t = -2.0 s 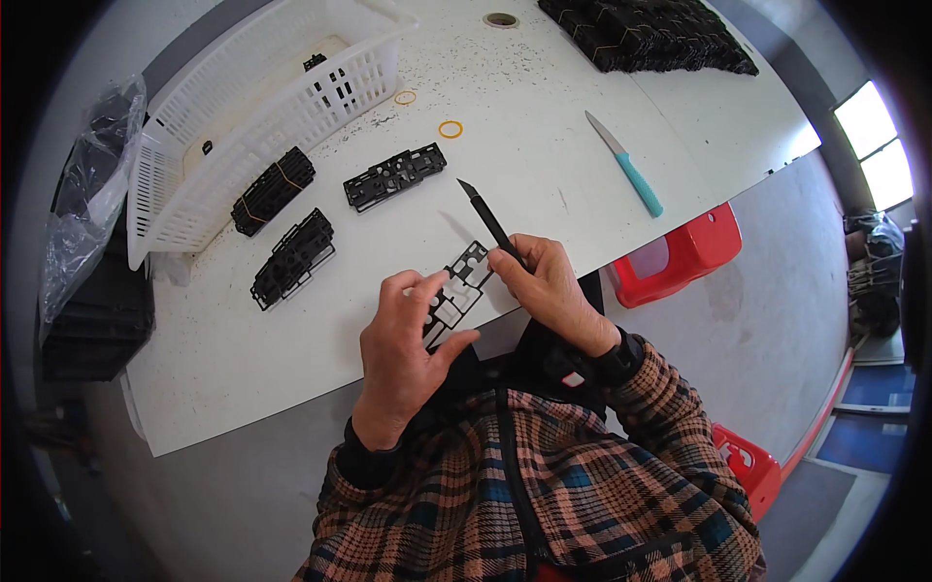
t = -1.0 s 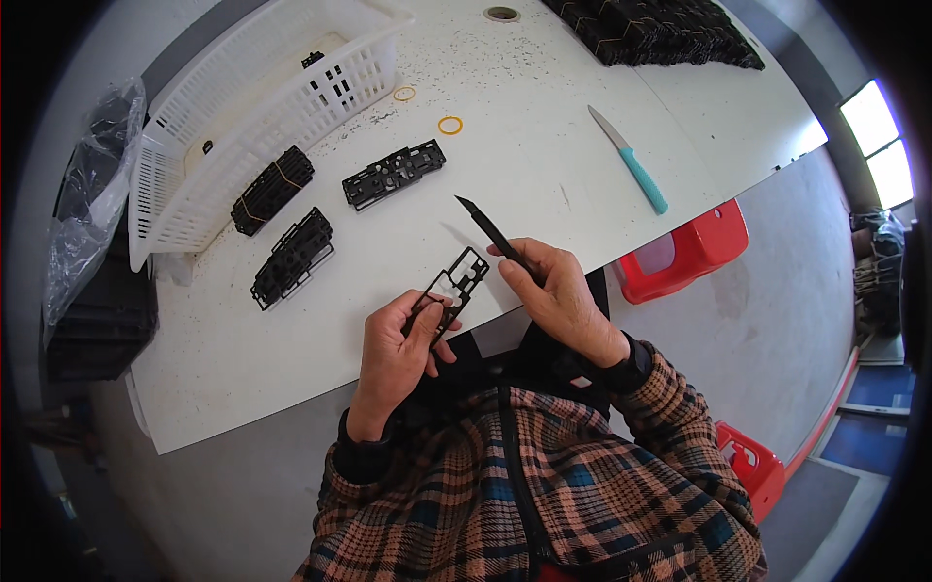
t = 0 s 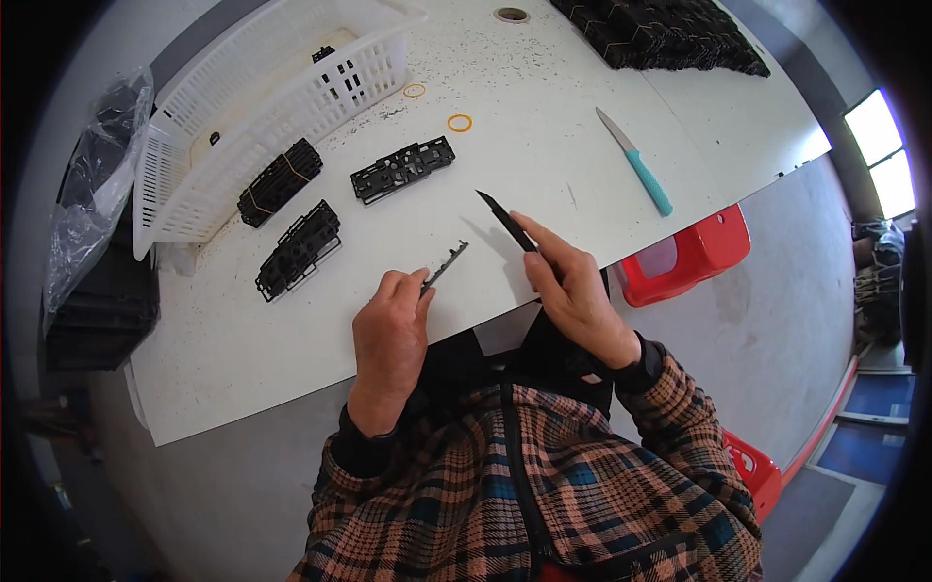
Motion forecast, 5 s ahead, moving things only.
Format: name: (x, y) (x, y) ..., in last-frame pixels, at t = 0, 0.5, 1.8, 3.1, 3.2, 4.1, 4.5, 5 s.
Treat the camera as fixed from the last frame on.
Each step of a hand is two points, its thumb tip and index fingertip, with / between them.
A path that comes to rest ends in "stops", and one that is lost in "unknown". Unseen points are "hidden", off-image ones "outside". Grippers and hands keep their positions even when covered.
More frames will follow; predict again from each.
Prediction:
black plastic cut-out frame: (435, 275) (428, 268) (414, 267) (446, 239) stops
black craft knife: (521, 237) (498, 266) (474, 273) (464, 275) (463, 274) (469, 268) (465, 271) (463, 272)
left hand: (432, 295)/(427, 275) (422, 283)/(415, 282) (412, 271)/(407, 262) (446, 225)/(438, 229) stops
right hand: (526, 259)/(510, 229) (526, 289)/(496, 253) (521, 306)/(481, 264) (514, 323)/(475, 271) (513, 324)/(474, 272) (515, 311)/(485, 264) (511, 315)/(476, 266) (512, 320)/(477, 268)

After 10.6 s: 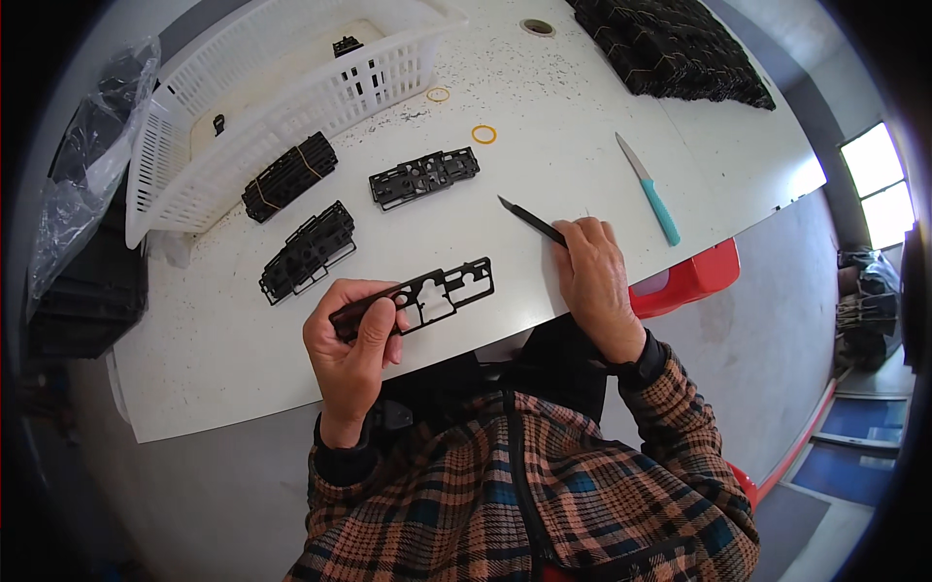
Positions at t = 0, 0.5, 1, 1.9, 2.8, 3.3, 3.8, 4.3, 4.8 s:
black plastic cut-out frame: (414, 300) (436, 306) (439, 321) (393, 302) (395, 283) (399, 275) (401, 278) (403, 280) (355, 290)
black craft knife: (549, 231) (546, 226) (546, 226) (548, 227) (505, 307) (434, 312) (423, 311) (421, 313) (480, 296)
left hand: (387, 298)/(392, 291) (414, 307)/(417, 295) (426, 327)/(423, 312) (386, 293)/(385, 295) (391, 273)/(383, 274) (395, 263)/(385, 263) unknown
right hand: (558, 248)/(559, 227) (480, 307)/(479, 315) (481, 307)/(475, 338) (574, 236)/(569, 219) (524, 322)/(503, 285) (469, 340)/(438, 301) (474, 339)/(431, 303) (473, 343)/(431, 306) (503, 318)/(481, 274)

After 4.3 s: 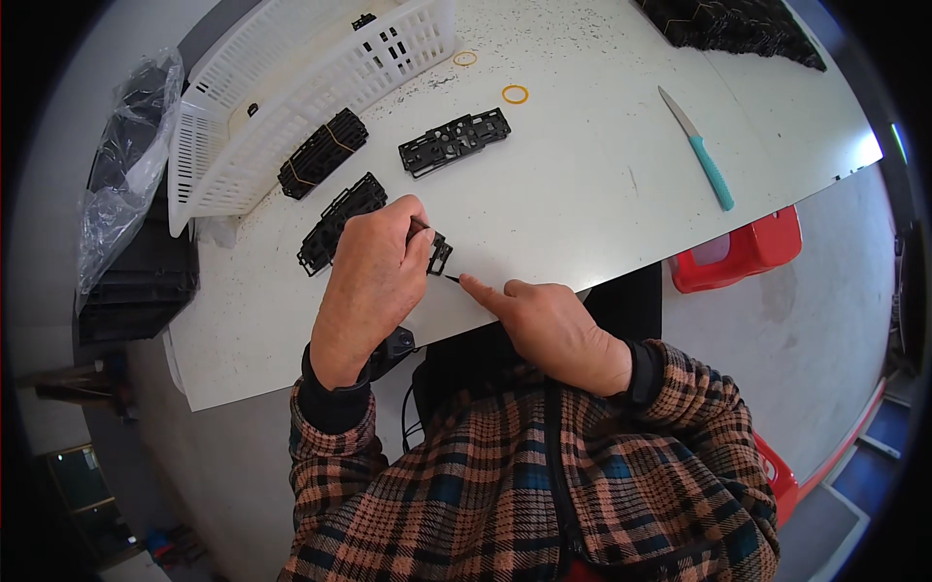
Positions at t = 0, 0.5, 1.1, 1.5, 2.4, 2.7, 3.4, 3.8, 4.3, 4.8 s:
black plastic cut-out frame: (433, 247) (384, 259) (357, 289) (377, 284) (454, 270) (461, 279) (489, 289) (475, 273) (467, 259) (473, 258)
black craft knife: (456, 281) (514, 263) (647, 192) (668, 190) (606, 175) (601, 163) (601, 163) (601, 164) (608, 169) (563, 254)
left hand: (429, 231)/(420, 232) (369, 252)/(370, 252) (321, 295)/(323, 291) (332, 289)/(329, 287) (417, 269)/(428, 270) (428, 279)/(438, 277) (478, 296)/(474, 284) (466, 280)/(467, 271) (459, 268)/(458, 260) (463, 270)/(459, 261)
right hand: (512, 311)/(468, 273) (541, 286)/(516, 240) (652, 219)/(652, 184) (673, 221)/(674, 183) (630, 202)/(624, 160) (573, 257)/(565, 231) (548, 263)/(548, 270) (617, 190)/(614, 160) (631, 189)/(629, 173) (590, 273)/(572, 238)

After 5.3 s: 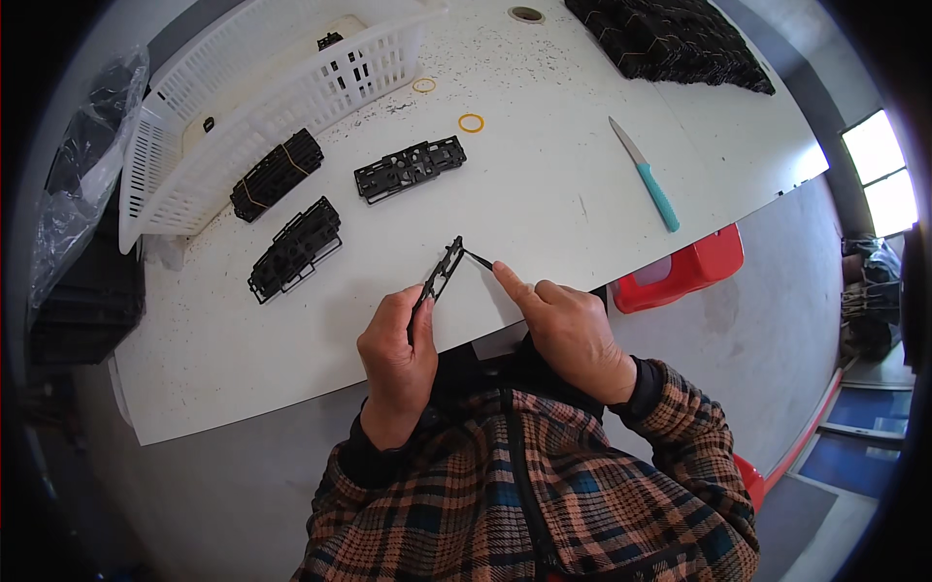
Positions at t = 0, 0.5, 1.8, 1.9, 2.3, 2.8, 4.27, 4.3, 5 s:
black plastic cut-out frame: (437, 284) (436, 285) (461, 272) (460, 255) (446, 249) (435, 289) (445, 271) (443, 272) (429, 175)
black craft knife: (491, 266) (491, 280) (524, 183) stops
left hand: (424, 300)/(422, 293) (424, 299)/(421, 295) (430, 302)/(433, 286) (418, 298)/(425, 278) (408, 298)/(412, 269) (394, 287)/(422, 278) (406, 248)/(423, 269) (407, 247)/(424, 268) (375, 232)/(357, 189)
right hand: (538, 311)/(501, 262) (529, 310)/(502, 268) (513, 241)/(507, 242) (518, 215)/(511, 219) (500, 206)/(495, 217) (476, 233)/(473, 241) (469, 302)/(442, 230) (466, 302)/(441, 228) (482, 201)/(459, 146)

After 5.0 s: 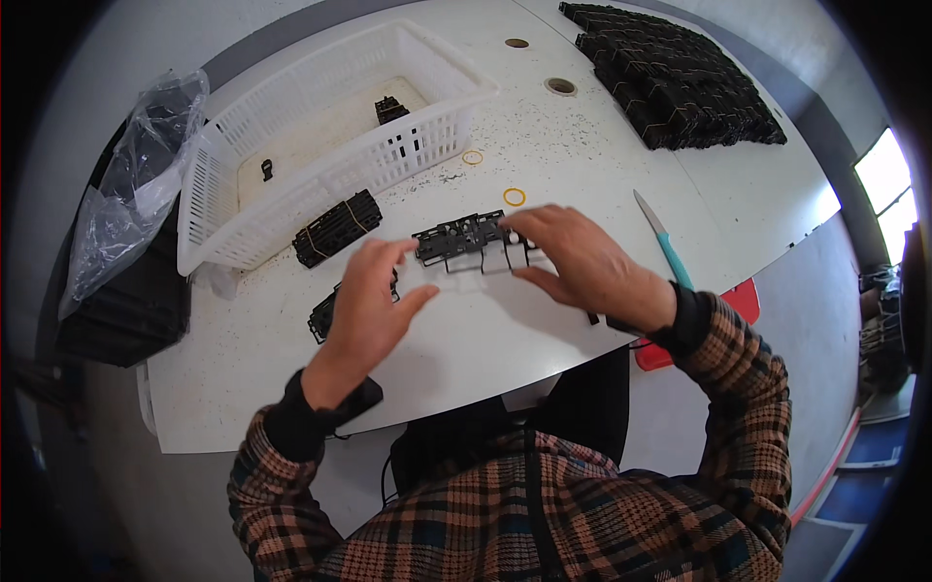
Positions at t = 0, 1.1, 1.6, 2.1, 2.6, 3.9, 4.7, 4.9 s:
black plastic cut-out frame: (481, 247) (447, 240) (447, 239) (444, 240) (442, 239) (450, 237) (461, 232) (461, 231)
left hand: (430, 293)/(416, 253) (427, 270)/(418, 227) (427, 268)/(417, 233) (428, 267)/(417, 235) (428, 266)/(417, 238) (439, 258)/(430, 229) stops
right hand: (524, 272)/(507, 224) (481, 252)/(465, 223) (480, 251)/(466, 226) (471, 249)/(472, 233) (478, 248)/(470, 231) (476, 245)/(466, 230) (496, 242)/(477, 205) (514, 238)/(496, 200)

